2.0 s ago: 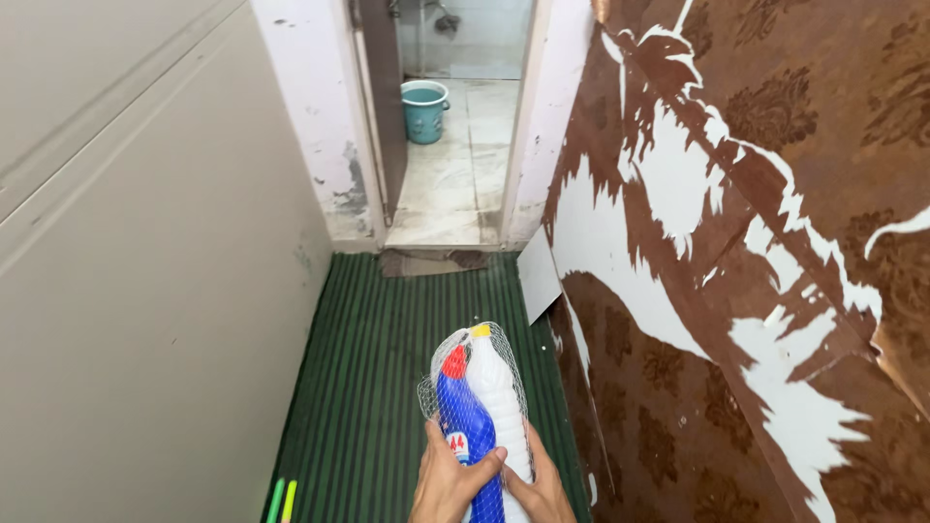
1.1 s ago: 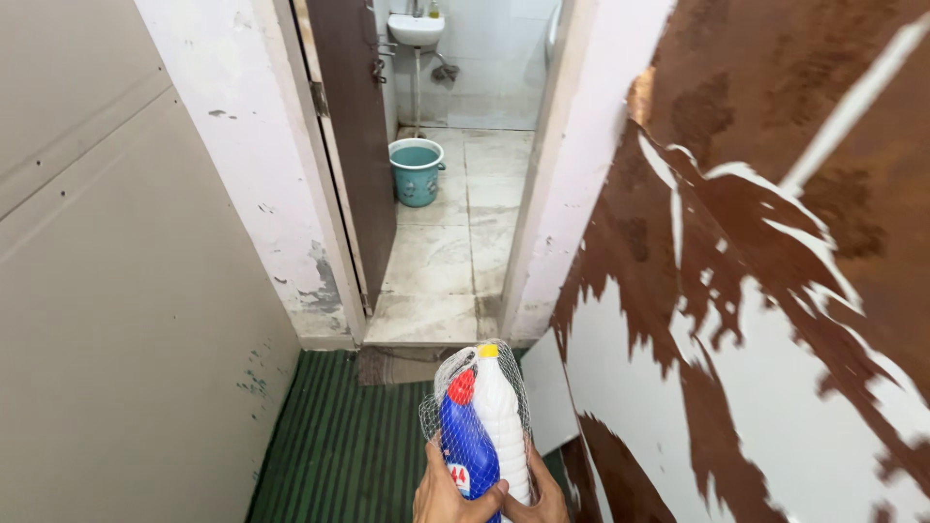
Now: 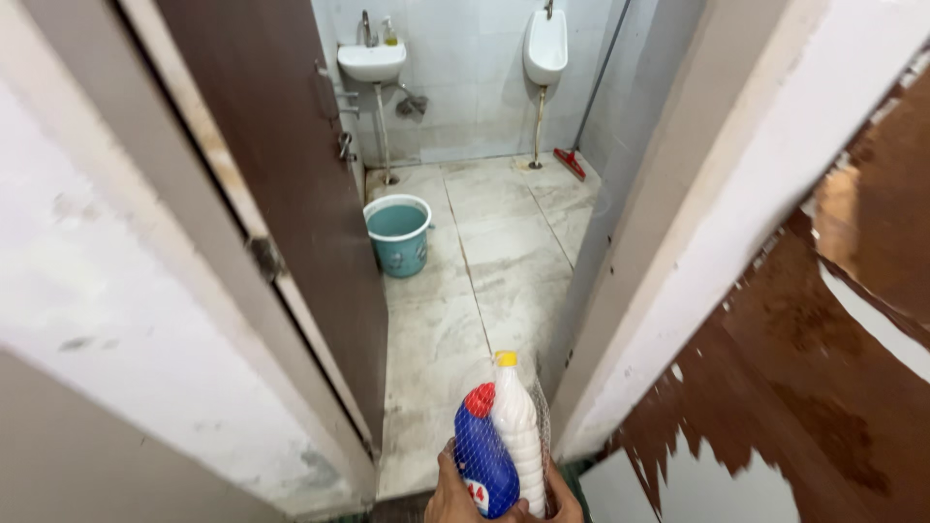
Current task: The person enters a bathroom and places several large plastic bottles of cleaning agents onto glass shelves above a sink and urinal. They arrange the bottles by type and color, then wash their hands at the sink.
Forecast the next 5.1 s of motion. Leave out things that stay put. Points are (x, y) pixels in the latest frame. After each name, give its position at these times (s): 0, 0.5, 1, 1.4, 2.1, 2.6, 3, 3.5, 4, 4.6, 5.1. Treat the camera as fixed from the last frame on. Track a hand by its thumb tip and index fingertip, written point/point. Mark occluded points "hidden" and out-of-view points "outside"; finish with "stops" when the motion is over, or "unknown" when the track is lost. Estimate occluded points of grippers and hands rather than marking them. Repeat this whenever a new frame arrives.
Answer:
net-wrapped pack of blue and white bottles: (500, 447) (449, 345) (449, 249) (441, 196) (468, 151) (470, 115) (467, 87) (470, 60) (467, 28) outside outside
left hand: (517, 492)/(454, 424) (450, 373)/(407, 334) (449, 255)/(422, 225) (436, 194)/(419, 173) (469, 147)/(454, 136) (470, 110)/(457, 105) (468, 78)/(455, 73) (473, 53)/(457, 46) (471, 26)/(454, 18) outside outside
right hand: (505, 483)/(523, 424) (456, 375)/(481, 339) (454, 283)/(477, 257) (445, 227)/(468, 209) (471, 174)/(486, 165) (473, 134)/(486, 128) (470, 105)/(482, 101) (472, 76)/(480, 70) (469, 43)/(476, 36) outside outside

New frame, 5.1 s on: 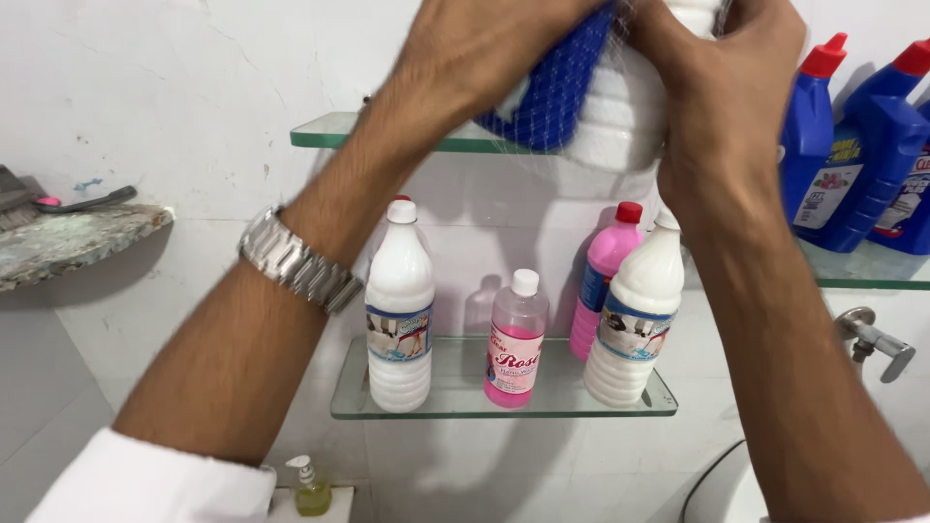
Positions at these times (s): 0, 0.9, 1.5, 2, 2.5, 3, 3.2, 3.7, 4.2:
net-wrapped pack of blue and white bottles: (603, 65) (555, 52) (556, 60) (553, 85) hidden hidden hidden hidden hidden
left hand: outside/(586, 9) (547, 114)/(470, 36) (538, 108)/(479, 32) (535, 103)/(497, 61) (483, 433)/(420, 381) outside outside unknown
right hand: (634, 10)/outside (587, 116)/(673, 47) (569, 121)/(622, 108) (583, 143)/(659, 82) (501, 447)/(510, 360) outside/(403, 515) outside outside outside

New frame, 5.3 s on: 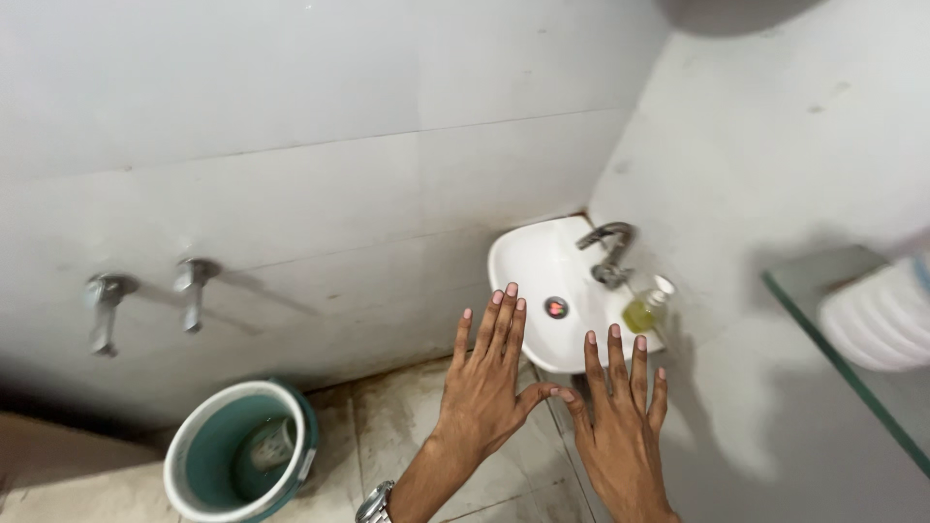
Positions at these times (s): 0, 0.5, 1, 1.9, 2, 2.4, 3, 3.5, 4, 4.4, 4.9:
left hand: (562, 388)/(516, 303) (728, 432)/(697, 329) (881, 497)/(867, 363) outside outside unknown
right hand: (566, 394)/(593, 339) (725, 438)/(762, 386) (866, 496)/(903, 446) outside outside unknown

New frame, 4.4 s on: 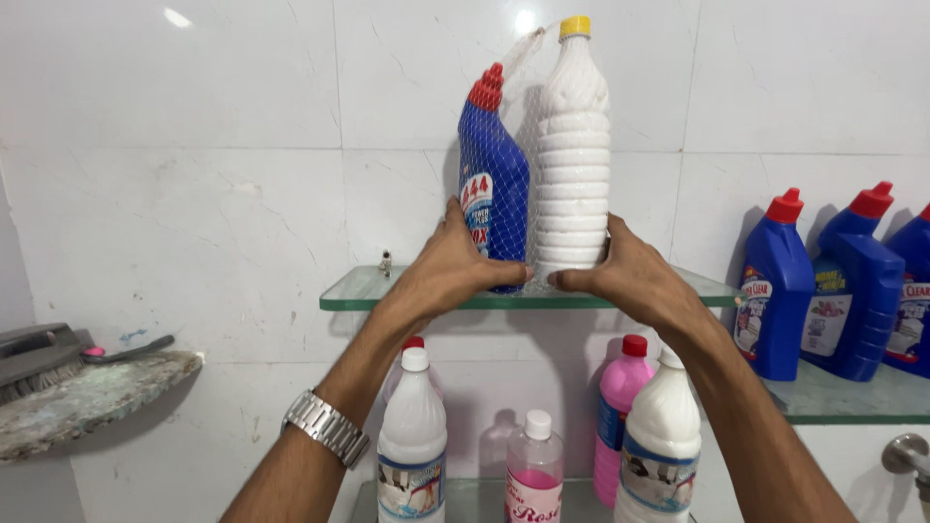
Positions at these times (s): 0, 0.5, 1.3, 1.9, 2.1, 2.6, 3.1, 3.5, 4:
white floor cleaner bottle with blue label: (411, 453) (411, 453) (411, 453) (411, 453) (411, 453) (412, 490) (399, 390) (368, 200) (376, 149)
left hand: (531, 276)/(456, 204) (527, 280)/(439, 191) (529, 285)/(434, 197) (417, 443)/(335, 384) outside/(358, 463) outside/(360, 501) (435, 506)/(322, 409) (410, 315)/(275, 201) (405, 250)/(332, 164)
right hand: (556, 288)/(589, 226) (560, 284)/(597, 221) (564, 287)/(600, 230) (556, 517)/(580, 441) outside/(473, 501) outside/(445, 497) (402, 509)/(445, 406) (370, 316)/(415, 233) (373, 229)/(430, 176)

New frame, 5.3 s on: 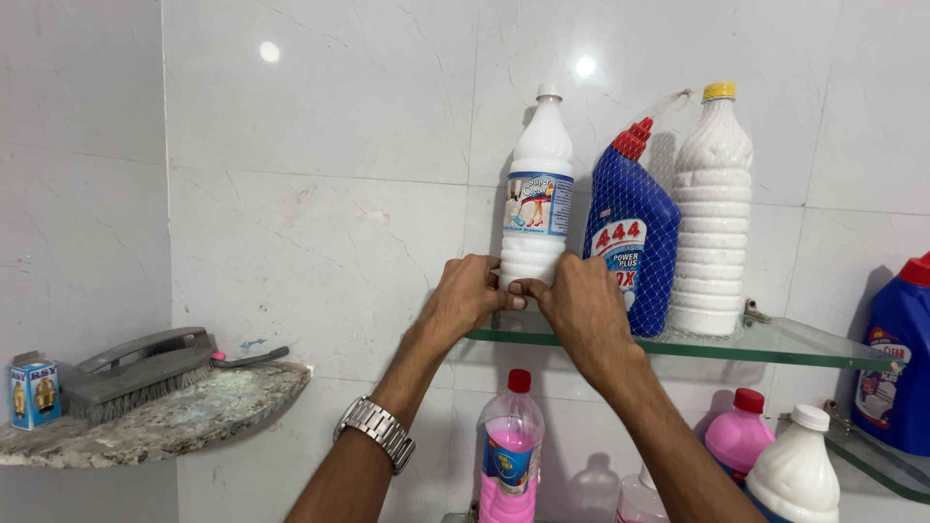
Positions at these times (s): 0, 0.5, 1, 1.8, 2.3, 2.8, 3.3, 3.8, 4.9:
white floor cleaner bottle with blue label: (538, 200) (540, 200) (539, 197) (571, 210) stops
off-white floor cleaner bottle with blue label: (792, 482) (792, 482) (792, 482) (792, 482) (792, 482) (792, 482) outside (904, 440) (840, 212)
left hand: (525, 309)/(511, 281) (526, 308)/(515, 277) (527, 312)/(515, 283) (522, 329)/(496, 289) (613, 436)/(584, 353) outside/(749, 519) outside outside/(771, 463) (813, 330)/(767, 257)
right hand: (524, 288)/(562, 296) (519, 292)/(556, 287) (521, 296)/(563, 279) (539, 317)/(543, 281) (623, 410)/(620, 356) outside/(867, 508) outside outside/(877, 473) (818, 319)/(825, 282)

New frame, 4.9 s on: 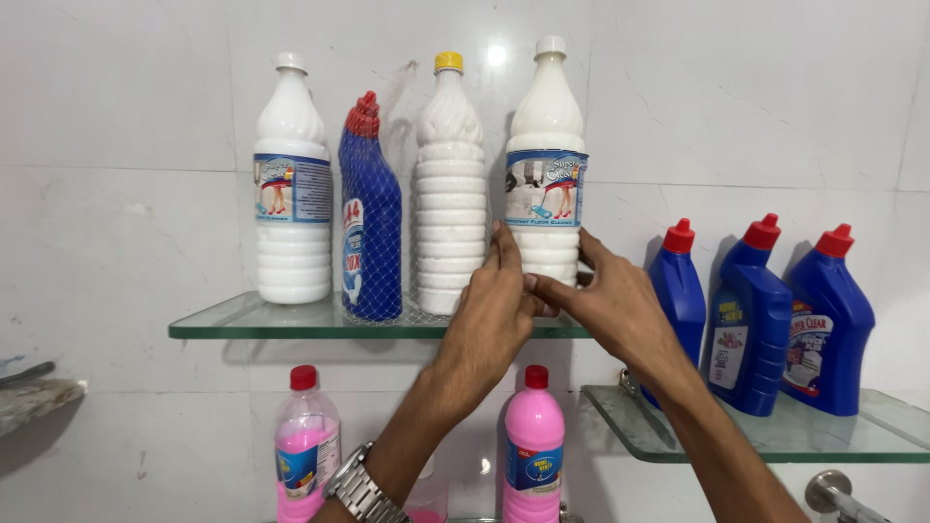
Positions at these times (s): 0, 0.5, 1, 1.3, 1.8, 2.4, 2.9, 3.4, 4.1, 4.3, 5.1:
net-wrapped pack of blue and white bottles: (414, 200) (414, 200) (414, 200) (414, 200) (414, 200) (416, 197) (410, 198) (414, 196) (414, 200) (412, 199) (379, 207)
off-white floor cleaner bottle with blue label: (545, 177) (534, 184) (529, 183) (529, 184) (518, 187) stops
left hand: (527, 296)/(495, 226) (517, 311)/(518, 256) (531, 302)/(521, 269) (534, 311)/(529, 269) (461, 329)/(464, 257) (416, 303)/(363, 247) (413, 307)/(340, 222) (424, 306)/(334, 220) (428, 304)/(330, 221) (411, 271)/(317, 225) (264, 246)/(212, 214)
right hand: (531, 284)/(565, 248) (533, 273)/(557, 267) (537, 290)/(554, 266) (540, 287)/(550, 268) (524, 256)/(588, 215) (421, 295)/(492, 261) (436, 311)/(474, 249) (440, 311)/(469, 256) (451, 297)/(486, 246) (451, 281)/(500, 222) (434, 284)/(450, 224)

